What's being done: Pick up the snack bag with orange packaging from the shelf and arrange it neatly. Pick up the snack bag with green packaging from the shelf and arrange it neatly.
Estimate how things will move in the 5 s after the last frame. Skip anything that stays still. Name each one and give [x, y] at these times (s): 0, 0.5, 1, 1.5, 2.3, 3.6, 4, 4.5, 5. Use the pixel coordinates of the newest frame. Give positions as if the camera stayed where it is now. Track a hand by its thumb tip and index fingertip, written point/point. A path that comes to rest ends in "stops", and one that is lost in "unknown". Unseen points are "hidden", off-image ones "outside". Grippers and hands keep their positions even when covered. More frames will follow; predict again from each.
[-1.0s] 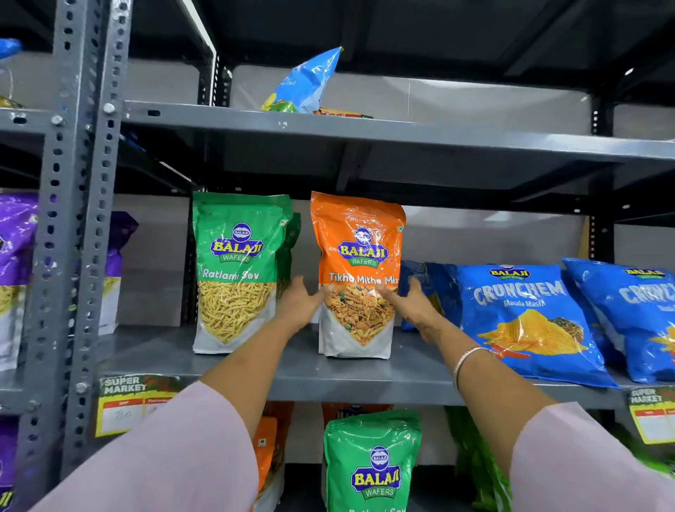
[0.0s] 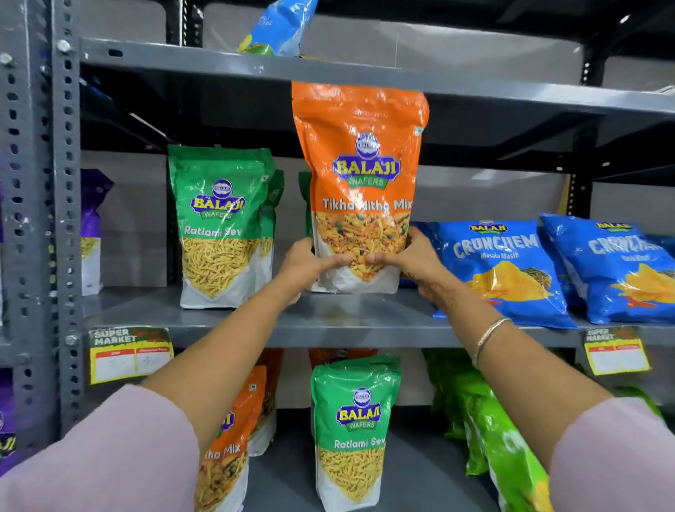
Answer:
orange Balaji Tikha Mitha Mix bag: [360, 188] [442, 261] [455, 430] [440, 424] stops
green Balaji Ratlami Sev bag: [353, 433] [353, 433] [353, 433] [353, 433] [353, 433] [337, 395] [352, 259] [347, 209] [343, 231]
left hand: [353, 259]/[336, 246] [434, 367]/[403, 337] outside/[426, 474] [441, 498]/[412, 464] [348, 501]/[322, 493] [322, 498]/[303, 466] [333, 376]/[329, 348] [330, 273]/[315, 266] [333, 281]/[313, 270]
right hand: [364, 259]/[387, 235] [451, 369]/[474, 319] outside/[490, 461] [451, 497]/[464, 455] [382, 506]/[400, 508] [334, 507]/[360, 453] [362, 374]/[380, 330] [347, 275]/[362, 262] [339, 284]/[358, 280]

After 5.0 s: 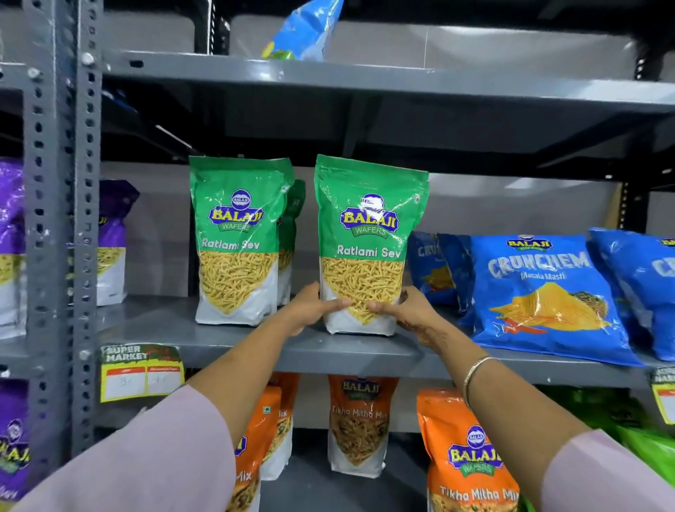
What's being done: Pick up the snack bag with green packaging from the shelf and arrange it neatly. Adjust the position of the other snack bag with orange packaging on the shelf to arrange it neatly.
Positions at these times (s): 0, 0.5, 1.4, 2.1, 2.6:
orange Balaji Tikha Mitha Mix bag: [470, 464] [470, 464] [463, 461] [375, 459] [372, 458]
left hand: [354, 301]/[333, 288] [371, 378]/[362, 343] outside/[438, 510] outside/[348, 506] outside/[340, 494]
right hand: [360, 305]/[381, 299] [476, 325]/[517, 312] outside/[497, 509] outside/[400, 494] outside/[407, 485]

